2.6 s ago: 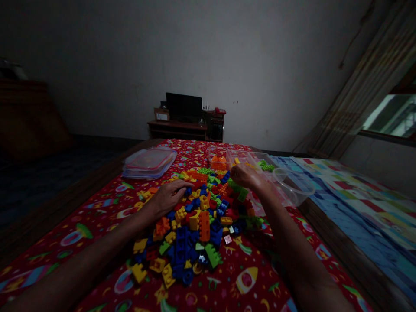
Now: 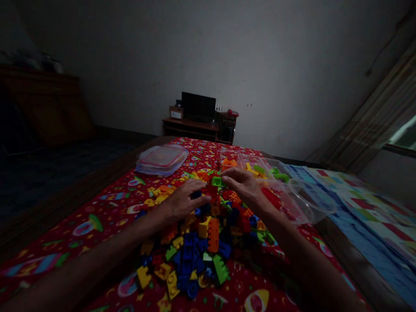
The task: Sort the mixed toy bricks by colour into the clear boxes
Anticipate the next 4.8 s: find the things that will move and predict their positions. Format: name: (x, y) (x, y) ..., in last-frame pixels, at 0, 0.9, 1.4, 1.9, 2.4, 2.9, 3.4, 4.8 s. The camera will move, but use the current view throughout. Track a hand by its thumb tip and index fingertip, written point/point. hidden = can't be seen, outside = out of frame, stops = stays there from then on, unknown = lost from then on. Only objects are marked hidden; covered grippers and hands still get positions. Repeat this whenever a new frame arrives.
pile of mixed toy bricks: (200, 229) (200, 229) (200, 229) (200, 229) (200, 229) (200, 229) (204, 214) (211, 212)
small green toy brick: (216, 181) (274, 156) hidden hidden hidden hidden hidden hidden
left hand: (211, 195)/(210, 190) (209, 198)/(199, 203) (208, 198)/(199, 203) (209, 199)/(200, 204) (211, 198)/(199, 206) (210, 199)/(204, 203) (221, 290)/(242, 272) (144, 273)/(146, 218)
right hand: (221, 178)/(221, 180) (279, 156)/(274, 157) (261, 167)/(260, 164) unknown

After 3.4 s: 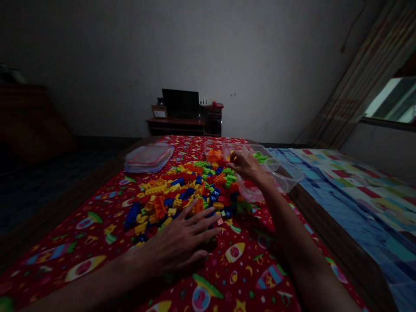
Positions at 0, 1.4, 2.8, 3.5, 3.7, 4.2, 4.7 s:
blue toy brick: hidden hidden (222, 168) (253, 153) (276, 155) (273, 178) (273, 178)
blue toy brick: hidden hidden hidden hidden (175, 172) (186, 177) (197, 184)
left hand: (205, 248)/(221, 233) (143, 250)/(138, 207) (169, 178)/(169, 174) unknown
right hand: (228, 165)/(230, 165) (159, 263)/(150, 255) (218, 175)/(218, 171) (258, 149)/(258, 161) (280, 153)/(280, 157) (227, 163)/(225, 165) (202, 188)/(191, 184)

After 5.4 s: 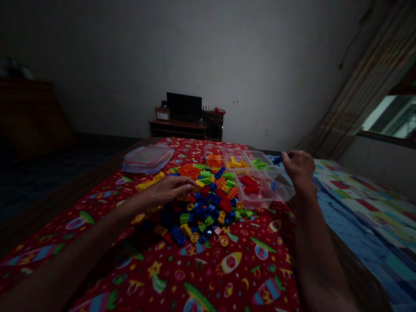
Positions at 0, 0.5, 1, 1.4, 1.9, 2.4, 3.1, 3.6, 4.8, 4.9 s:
blue toy brick: (277, 160) (278, 174) (279, 191) (279, 191) (279, 191) (279, 191) hidden hidden hidden hidden
blue toy brick: hidden hidden (220, 173) (220, 173) (220, 172) (220, 173) (233, 164) (279, 174) hidden hidden
left hand: (195, 187)/(197, 189) (193, 189)/(196, 190) (198, 201)/(209, 197) (199, 199)/(205, 198) (198, 198)/(203, 196) (198, 200)/(204, 198) (198, 201)/(205, 199) (198, 200)/(205, 199) (190, 183)/(194, 181) (189, 186)/(194, 182)
right hand: (282, 154)/(284, 158) (254, 159)/(254, 165) (215, 192)/(215, 188) (211, 191)/(208, 181) (217, 178)/(213, 176) (219, 181)/(210, 170) (235, 172)/(225, 161) (282, 167)/(276, 160) (216, 185)/(214, 186) (216, 185)/(216, 188)

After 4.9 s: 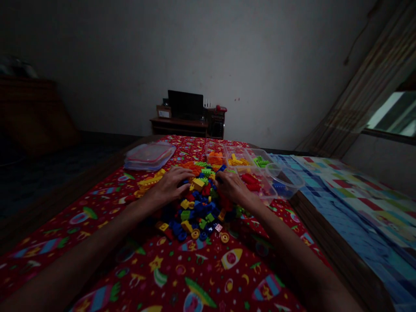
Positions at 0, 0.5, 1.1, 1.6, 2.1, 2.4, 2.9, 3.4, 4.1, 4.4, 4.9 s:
pile of mixed toy bricks: (197, 201) (197, 201) (197, 201) (197, 201) (197, 201) (192, 193) (193, 191) (193, 201) stops
blue toy brick: hidden hidden (214, 186) (214, 184) (233, 161) (279, 157) hidden hidden hidden hidden hidden
blue toy brick: hidden hidden hidden hidden hidden hidden hidden hidden (185, 178) (190, 179) (210, 177)
left hand: (190, 182)/(194, 179) (189, 184)/(191, 184) (198, 206)/(199, 205) (201, 186)/(202, 188) (203, 185)/(201, 190) (220, 239)/(234, 223) (209, 220)/(218, 217) (195, 193)/(201, 186) (189, 183)/(191, 169) (196, 180)/(196, 172) (196, 179)/(197, 177)
right hand: (217, 182)/(217, 185) (204, 214)/(199, 206) (215, 195)/(201, 188) (210, 193)/(200, 184) (235, 167)/(231, 161) (280, 160)/(275, 156) (266, 155)/(263, 150) (218, 187)/(215, 186) (207, 199)/(203, 185) (201, 199)/(197, 178) (208, 184)/(207, 171)

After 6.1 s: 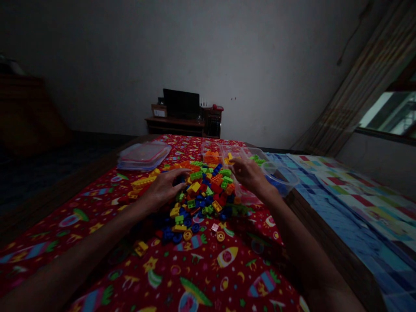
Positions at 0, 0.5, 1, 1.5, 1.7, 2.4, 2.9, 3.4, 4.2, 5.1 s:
yellow toy brick: hidden hidden (189, 187) (219, 167) (231, 158) hidden hidden hidden hidden hidden
orange toy brick: hidden hidden hidden hidden hidden (192, 170) (205, 166) (209, 151) hidden hidden
left hand: (188, 184)/(192, 173) (190, 183)/(194, 178) (169, 175)/(173, 173) (171, 179)/(175, 177) (171, 179)/(175, 177) (171, 178)/(177, 176) (172, 179)/(179, 177) (171, 180)/(180, 177) (169, 182)/(181, 177) (168, 182)/(180, 180)
right hand: (232, 168)/(229, 164) (205, 194)/(204, 194) (194, 193)/(194, 193) (220, 160)/(224, 176) (233, 152)/(234, 164) (196, 175)/(191, 172) (206, 165)/(208, 173) (211, 146)/(211, 153) (202, 165)/(200, 167) unknown

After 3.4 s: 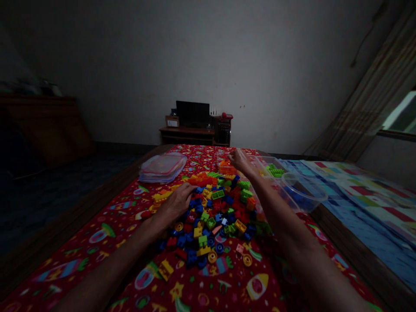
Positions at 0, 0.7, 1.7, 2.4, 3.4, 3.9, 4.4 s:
left hand: (190, 193)/(199, 189) (188, 194)/(200, 189) (188, 194)/(199, 192) (187, 193)/(198, 190) (180, 187)/(184, 186) (183, 184)/(187, 184) (187, 184)/(186, 175)
right hand: (229, 157)/(229, 164) (220, 176)/(217, 178) unknown

